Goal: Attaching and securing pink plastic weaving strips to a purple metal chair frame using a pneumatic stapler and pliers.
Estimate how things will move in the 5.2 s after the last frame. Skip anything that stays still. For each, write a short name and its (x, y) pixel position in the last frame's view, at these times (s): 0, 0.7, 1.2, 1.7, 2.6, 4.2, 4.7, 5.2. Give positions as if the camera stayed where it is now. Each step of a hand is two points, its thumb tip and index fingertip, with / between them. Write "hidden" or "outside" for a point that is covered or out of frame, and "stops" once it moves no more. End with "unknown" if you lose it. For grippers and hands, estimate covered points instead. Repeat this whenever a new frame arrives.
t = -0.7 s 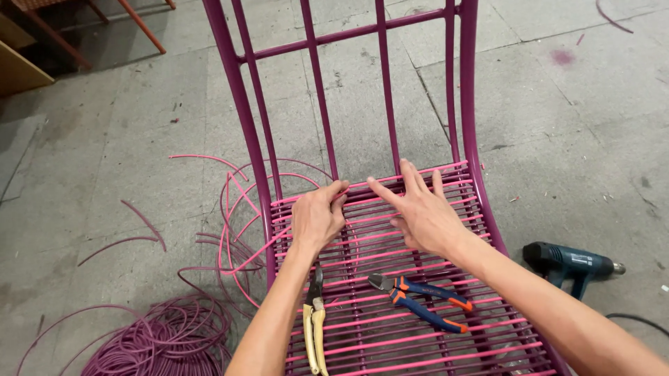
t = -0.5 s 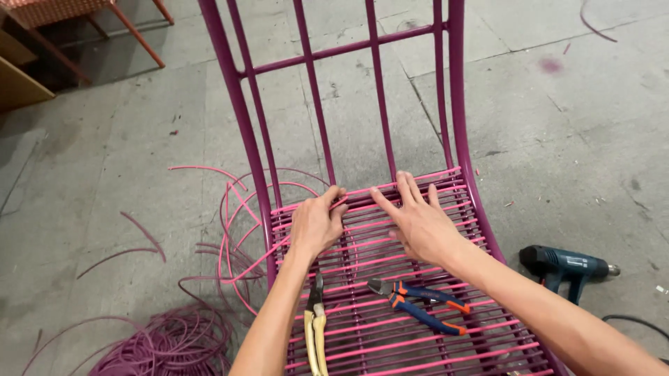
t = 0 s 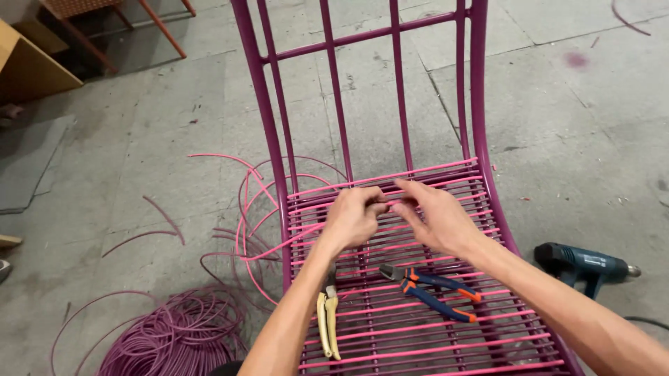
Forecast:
purple metal chair frame: (383, 188) (383, 188) (383, 188) (383, 188) (383, 188) (396, 199) (406, 192) (444, 136)
pink plastic weaving strip: (277, 248) (277, 253) (271, 261) (284, 255) (279, 255) (254, 185) (262, 182) (287, 206)
blue and orange cutting pliers: (426, 288) (466, 311) (496, 327) hidden hidden hidden hidden (494, 319)
yellow-handled shears: (328, 311) (328, 311) (467, 323) (475, 325) (496, 332) stops
left hand: (378, 202)/(381, 201) (358, 184)/(352, 184) (350, 175)/(345, 176) (392, 203)/(384, 202) (375, 224)/(377, 221) (327, 91)/(351, 38) (224, 59)/(213, 56) (182, 67)/(210, 71)
right hand: (396, 211)/(397, 183) (356, 296)/(363, 267) (418, 278)/(427, 238) (495, 250)/(493, 247) (413, 224)/(404, 215) unknown

